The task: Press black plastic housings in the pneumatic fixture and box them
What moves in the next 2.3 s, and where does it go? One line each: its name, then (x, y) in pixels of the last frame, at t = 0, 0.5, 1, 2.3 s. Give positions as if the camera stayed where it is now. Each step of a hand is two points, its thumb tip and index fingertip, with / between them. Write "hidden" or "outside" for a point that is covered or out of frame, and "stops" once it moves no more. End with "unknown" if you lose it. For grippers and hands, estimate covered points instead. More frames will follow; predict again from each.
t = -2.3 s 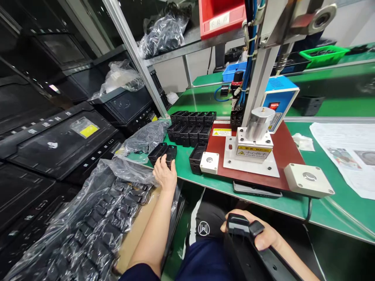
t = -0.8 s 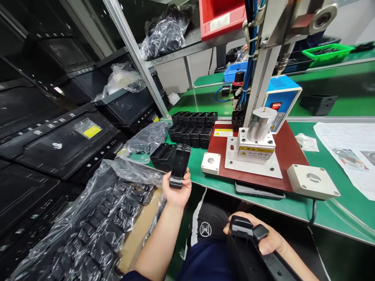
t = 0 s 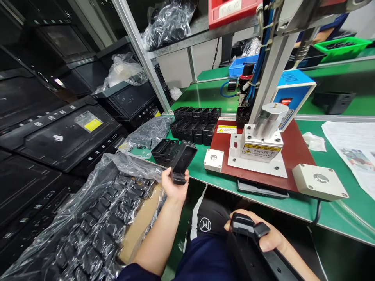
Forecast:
black plastic housing: (245, 248) (244, 248) (245, 249) (247, 240)
black plastic housing: (183, 162) (182, 161) (183, 160) (182, 145)
left hand: (171, 167)/(178, 165) (172, 167)/(175, 167) (174, 164)/(174, 166) (184, 141)/(184, 135)

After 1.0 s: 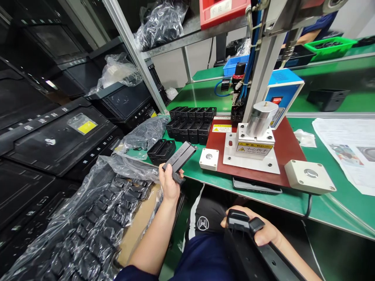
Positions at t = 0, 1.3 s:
black plastic housing: (240, 245) (243, 236)
black plastic housing: (179, 160) (178, 145)
left hand: (169, 164)/(170, 167) (180, 142)/(179, 135)

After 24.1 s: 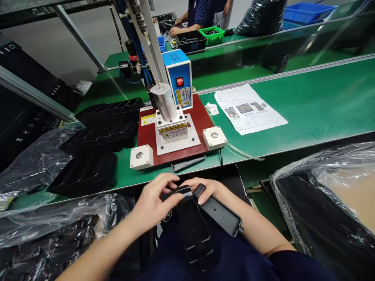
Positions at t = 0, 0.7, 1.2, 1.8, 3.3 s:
black plastic housing: (192, 225) (188, 218) (190, 218) (190, 218) (200, 224)
black plastic housing: (219, 212) (218, 209) (211, 213) (211, 212) (216, 213)
left hand: (181, 195)/(182, 181) (182, 186)/(180, 185) (181, 190)/(173, 195) (182, 189)/(175, 194) (201, 238)/(203, 209)
right hand: (201, 205)/(179, 194) (199, 195)/(183, 180) (194, 191)/(183, 178) (194, 194)/(183, 180) (203, 193)/(198, 193)

